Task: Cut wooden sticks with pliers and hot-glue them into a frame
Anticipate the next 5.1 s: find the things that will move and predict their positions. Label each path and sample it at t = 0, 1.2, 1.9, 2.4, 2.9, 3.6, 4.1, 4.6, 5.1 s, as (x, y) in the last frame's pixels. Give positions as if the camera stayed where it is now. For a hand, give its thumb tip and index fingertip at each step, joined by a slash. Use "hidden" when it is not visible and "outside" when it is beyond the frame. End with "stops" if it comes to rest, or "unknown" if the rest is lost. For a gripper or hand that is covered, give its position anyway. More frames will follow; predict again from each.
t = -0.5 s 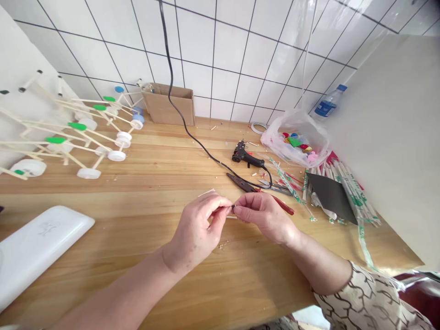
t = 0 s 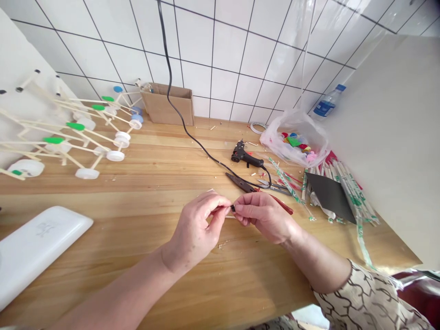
black hot glue gun: (243, 155) (243, 155) (243, 155) (243, 155) (243, 155) (241, 153) (272, 153) (257, 193) hidden
short wooden stick: (228, 208) (228, 209) (227, 206) (228, 206) (226, 201) (217, 194) (214, 190) (209, 185) (210, 186)
small black paper strip: (233, 208) (232, 209) (231, 205) (232, 205) (229, 201) (220, 192) (218, 189) (212, 184) (213, 185)
left hand: (227, 206)/(232, 211) (228, 209)/(233, 213) (228, 206)/(231, 210) (232, 204)/(231, 213) (231, 203)/(227, 208) (223, 194)/(220, 199) (219, 190)/(218, 194) (214, 186)/(213, 189) (215, 185)/(214, 189)
right hand: (234, 210)/(235, 214) (233, 211)/(234, 216) (231, 208)/(231, 211) (237, 209)/(236, 214) (239, 197)/(241, 203) (252, 167)/(247, 157) (266, 171)/(264, 166) (262, 211)/(256, 205) unknown

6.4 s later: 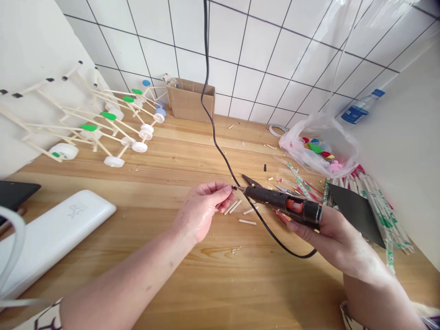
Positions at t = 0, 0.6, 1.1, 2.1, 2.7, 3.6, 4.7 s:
black hot glue gun: (284, 204) (280, 206) (282, 204) (260, 159) stops
short wooden stick: (231, 189) (232, 190) (231, 189) (243, 204) (247, 209) (247, 210) (247, 212)
small black paper strip: (234, 188) (235, 189) (234, 188) (247, 205) (250, 209) (251, 210) (250, 213)
left hand: (237, 189)/(234, 192) (238, 190)/(236, 193) (237, 190)/(234, 193) (249, 205)/(245, 211) (253, 208)/(248, 215) (254, 210)/(250, 217) (253, 214)/(252, 216)
right hand: (288, 224)/(279, 215) (286, 225)/(277, 211) (287, 223)/(277, 210) (266, 171)/(262, 162) (253, 207)/(251, 214) (253, 212)/(253, 216) (250, 211)/(250, 217)

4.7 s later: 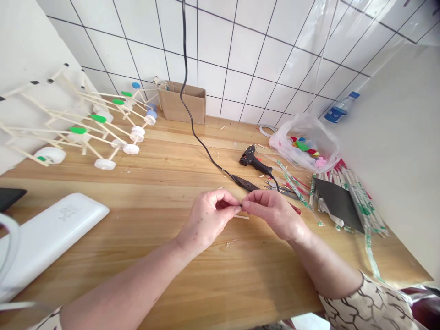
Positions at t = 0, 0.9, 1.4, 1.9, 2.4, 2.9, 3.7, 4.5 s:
short wooden stick: (239, 206) (240, 204) (242, 208) (243, 204) (245, 207) (245, 204) (243, 198) (242, 196)
small black paper strip: (241, 207) hidden hidden hidden hidden hidden (249, 194) (248, 192)
left hand: (244, 207)/(243, 209) (239, 205)/(238, 212) (236, 205)/(239, 214) (237, 204)/(241, 210) (238, 207)/(242, 212) (238, 204)/(238, 212) (240, 198)/(237, 210) (240, 198)/(235, 208)
right hand: (242, 204)/(242, 210) (246, 204)/(247, 206) (247, 208)/(249, 208) (253, 198)/(247, 204) (247, 205)/(251, 213) (249, 203)/(253, 209) (249, 202)/(256, 214) (262, 194)/(256, 195)

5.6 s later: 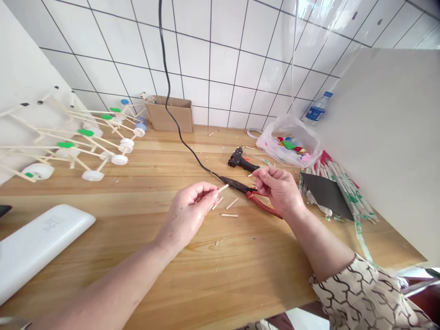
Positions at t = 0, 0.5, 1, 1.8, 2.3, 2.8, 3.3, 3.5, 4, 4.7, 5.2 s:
short wooden stick: (222, 188) (214, 180) (223, 190) (224, 200) (225, 214) (229, 210) (228, 202) (228, 204) (226, 203) stops
small black paper strip: (229, 184) (220, 174) (229, 188) (225, 210) (223, 225) hidden hidden hidden hidden hidden hidden
left hand: (220, 192)/(219, 197) (214, 185)/(212, 190) (220, 192)/(217, 195) (234, 207)/(230, 202) (232, 205)/(227, 215) (232, 209)/(229, 216) (228, 204)/(225, 212) stops
right hand: (259, 169)/(258, 177) (245, 201)/(260, 212) (255, 184)/(253, 190) (230, 216)/(230, 218) (226, 209)/(231, 212) (232, 205)/(234, 210) (247, 181)/(251, 195) (252, 175)/(252, 173) (251, 166)/(249, 164) (246, 165)/(243, 167) (245, 167)/(242, 169)

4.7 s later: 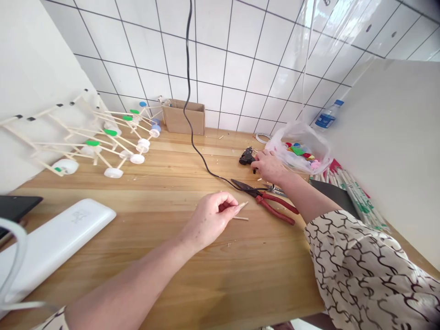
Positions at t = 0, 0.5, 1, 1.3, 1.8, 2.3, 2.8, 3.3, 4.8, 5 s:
small black paper strip: (254, 171) (249, 171) (247, 198) (246, 202) (247, 204) (247, 202) (246, 202) (245, 201) (246, 212) (246, 213)
left hand: (242, 207)/(238, 214) (242, 205)/(237, 212) (248, 206)/(246, 199) (248, 208)/(246, 203) (247, 207)/(246, 210) (247, 207)/(247, 210) (246, 208)/(246, 211) (247, 206)/(248, 203) (248, 210)/(247, 211) (249, 211)/(247, 211)
right hand: (255, 169)/(252, 171) (255, 171)/(252, 173) (249, 202)/(250, 203) (248, 204)/(250, 205) (250, 209)/(248, 200) (248, 208)/(249, 208) (248, 207)/(249, 207) (246, 204)/(247, 208) stops

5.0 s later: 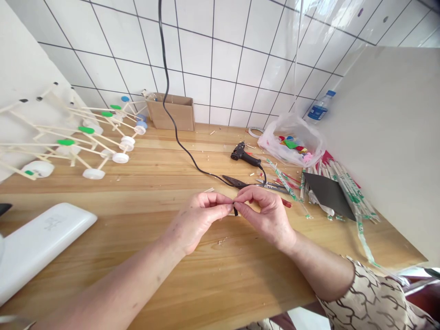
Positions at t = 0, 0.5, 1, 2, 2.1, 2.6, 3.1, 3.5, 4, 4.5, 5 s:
black hot glue gun: (243, 154) (243, 154) (243, 154) (241, 152) (241, 152) (294, 166) (270, 198) (266, 202) stops
short wooden stick: (232, 204) (232, 205) (230, 206) (225, 199) (224, 199) (223, 195) stops
small black paper strip: (235, 210) (235, 211) (234, 212) (228, 200) (227, 200) (226, 195) (224, 191) (225, 194) stops
left hand: (238, 207)/(236, 208) (236, 208)/(233, 206) (235, 209)/(232, 207) (230, 201)/(224, 202) (230, 200)/(224, 202) (228, 196)/(223, 195) (225, 193)/(222, 191) (226, 193)/(224, 193) stops

